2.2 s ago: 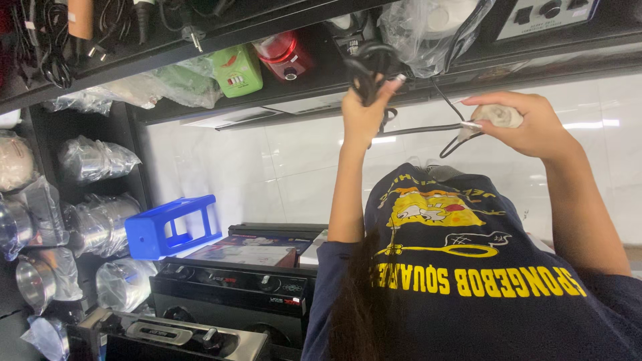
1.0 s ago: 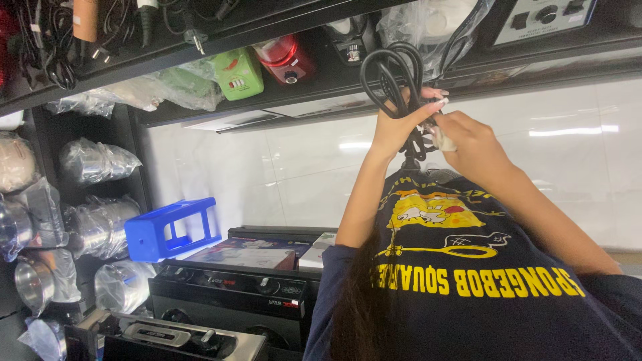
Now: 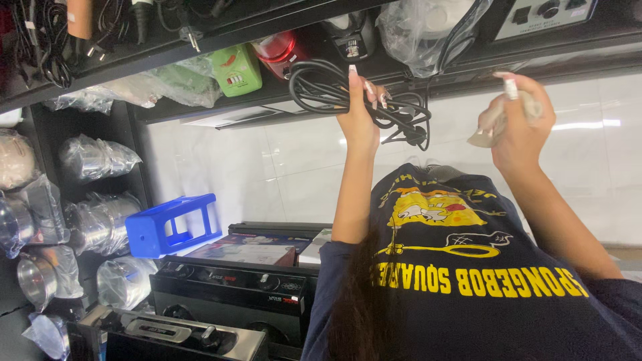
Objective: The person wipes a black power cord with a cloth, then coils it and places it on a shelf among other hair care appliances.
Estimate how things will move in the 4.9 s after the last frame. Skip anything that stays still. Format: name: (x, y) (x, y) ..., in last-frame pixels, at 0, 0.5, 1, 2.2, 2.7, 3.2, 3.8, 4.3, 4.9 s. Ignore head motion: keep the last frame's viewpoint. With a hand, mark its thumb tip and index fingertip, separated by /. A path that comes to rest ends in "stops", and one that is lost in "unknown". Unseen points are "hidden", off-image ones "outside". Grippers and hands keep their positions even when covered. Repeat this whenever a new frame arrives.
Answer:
black power cord: (361, 100) (359, 103) (359, 106) (412, 106) (397, 103) (398, 115) (394, 116) (390, 99) (391, 99)
beige cloth: (502, 118) (468, 120) (441, 121) (461, 123) (477, 119) (440, 104) (443, 111) (476, 91) (479, 101)
left hand: (352, 75)/(366, 90) (334, 77)/(356, 92) (340, 85)/(360, 95) (430, 99)/(439, 75) (419, 106)/(428, 89) (424, 128)/(436, 107) (421, 130)/(436, 97) (419, 106)/(417, 81) (424, 110)/(426, 101)
right hand: (507, 96)/(503, 86) (424, 149)/(417, 137) (434, 125)/(424, 113) (447, 109)/(455, 106) (464, 113)/(476, 91) (430, 110)/(418, 91) (428, 113)/(427, 102) (447, 89)/(452, 91) (490, 72)/(478, 82)

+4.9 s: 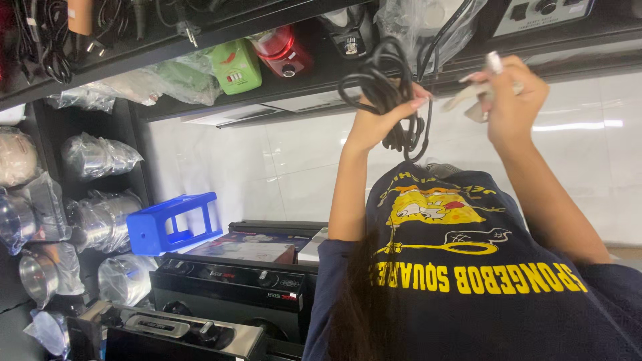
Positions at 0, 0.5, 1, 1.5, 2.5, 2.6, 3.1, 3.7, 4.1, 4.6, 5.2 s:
black power cord: (391, 98) (369, 100) (382, 114) (365, 128) (384, 133) (377, 129) (384, 118) (385, 103) (376, 99) (389, 93) (393, 93)
beige cloth: (480, 100) (441, 160) (445, 131) (437, 137) (448, 123) (450, 129) (443, 141) (465, 122) (481, 107) (468, 187) hidden
left hand: (424, 109)/(426, 100) (391, 92)/(398, 94) (410, 118)/(409, 115) (388, 144)/(388, 136) (409, 152)/(410, 141) (401, 141)/(402, 133) (398, 109)/(399, 101) (423, 104)/(420, 83) (384, 77)/(385, 74) (377, 68)/(388, 57) (391, 72)/(389, 62)
right hand: (490, 70)/(479, 81) (426, 136)/(416, 148) (440, 113)/(428, 105) (432, 130)/(423, 110) (429, 113)/(440, 107) (430, 121)/(441, 111) (431, 116)/(420, 105) (411, 123)/(406, 109) (492, 86)/(485, 96) (437, 156)/(440, 148) (418, 147)/(431, 144)

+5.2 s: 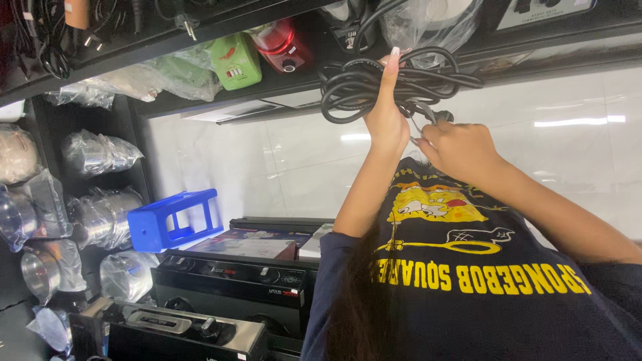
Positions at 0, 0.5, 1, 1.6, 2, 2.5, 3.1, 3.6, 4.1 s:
black power cord: (393, 86) (389, 80) (393, 81) (389, 84) (377, 78) (389, 85) (388, 85) (385, 95) (392, 96)
beige cloth: hidden hidden hidden (481, 113) (497, 172) (499, 148) (502, 116) (498, 106) (472, 104)
left hand: (391, 65)/(389, 54) (398, 58)/(395, 55) (395, 58)/(393, 48) (396, 60)/(389, 50) (380, 55)/(375, 45) (388, 60)/(390, 49) (390, 59)/(389, 48) (396, 70)/(398, 61) (406, 85)/(401, 85)
right hand: (419, 142)/(432, 139) (430, 133)/(431, 125) (414, 152)/(420, 146) (454, 125)/(439, 108) (489, 150)/(489, 143) (431, 143)/(422, 124) (466, 103)/(471, 102) (491, 70)/(491, 81) (456, 60)/(453, 72)

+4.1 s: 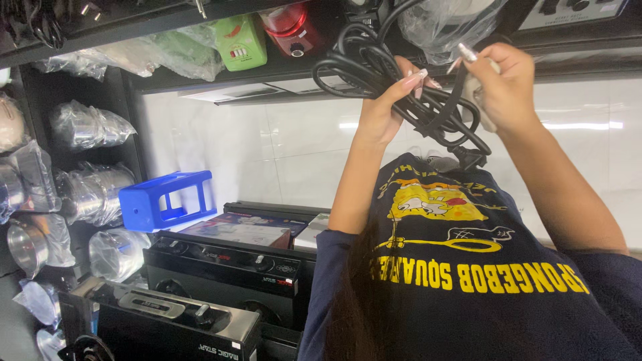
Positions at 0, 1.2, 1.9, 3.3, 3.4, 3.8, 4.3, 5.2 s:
black power cord: (401, 90) (397, 101) (403, 86) (403, 90) (402, 89) (413, 98) (422, 73) (445, 78)
beige cloth: (481, 104) (457, 127) (487, 93) (454, 114) (452, 116) (459, 118) (463, 122) (470, 128)
left hand: (417, 80)/(412, 80) (393, 105)/(389, 95) (421, 84)/(417, 48) (399, 95)/(417, 84) (398, 97)/(419, 82) (419, 105)/(445, 73) (457, 75)/(418, 52) (446, 61)/(465, 43)
right hand: (469, 58)/(465, 70) (429, 89)/(432, 94) (474, 69)/(481, 77) (431, 95)/(435, 93) (431, 97)/(432, 95) (441, 104)/(443, 103) (453, 94)/(464, 97) (461, 97)/(471, 101)

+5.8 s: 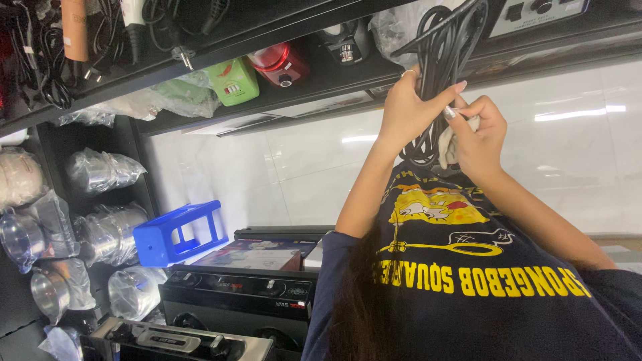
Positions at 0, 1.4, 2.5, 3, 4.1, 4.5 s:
black power cord: (435, 84) (422, 75) (415, 81) (409, 77) (405, 78) (400, 70)
beige cloth: (453, 140) (473, 143) (472, 136) (460, 142) (459, 141) (457, 137)
left hand: (461, 87)/(443, 74) (434, 66)/(452, 52) (414, 76)/(439, 67) (420, 70)/(441, 59) (410, 69)/(432, 55) (413, 58)/(428, 45)
right hand: (452, 113)/(465, 120) (465, 123)/(464, 118) (482, 88)/(494, 90) (436, 139)/(459, 114) (442, 110)/(451, 111) (436, 110)/(452, 97)

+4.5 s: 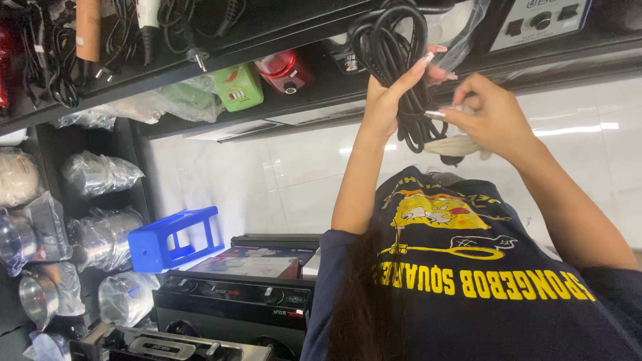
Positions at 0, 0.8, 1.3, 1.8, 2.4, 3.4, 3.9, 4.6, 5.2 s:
black power cord: (403, 76) (419, 79) (424, 66) (412, 42) (414, 12) outside outside outside outside
beige cloth: (457, 143) (460, 93) (443, 100) (437, 74) (420, 63) (404, 11) outside outside outside
left hand: (417, 65)/(431, 53) (438, 68)/(444, 53) (419, 90)/(416, 63) (406, 120)/(376, 81) (350, 74)/(345, 61) outside outside outside (340, 27)/outside
right hand: (438, 117)/(453, 104) (450, 92)/(454, 97) (417, 115)/(411, 85) (410, 68)/(407, 61) (416, 28)/(408, 46) outside outside outside (349, 26)/outside

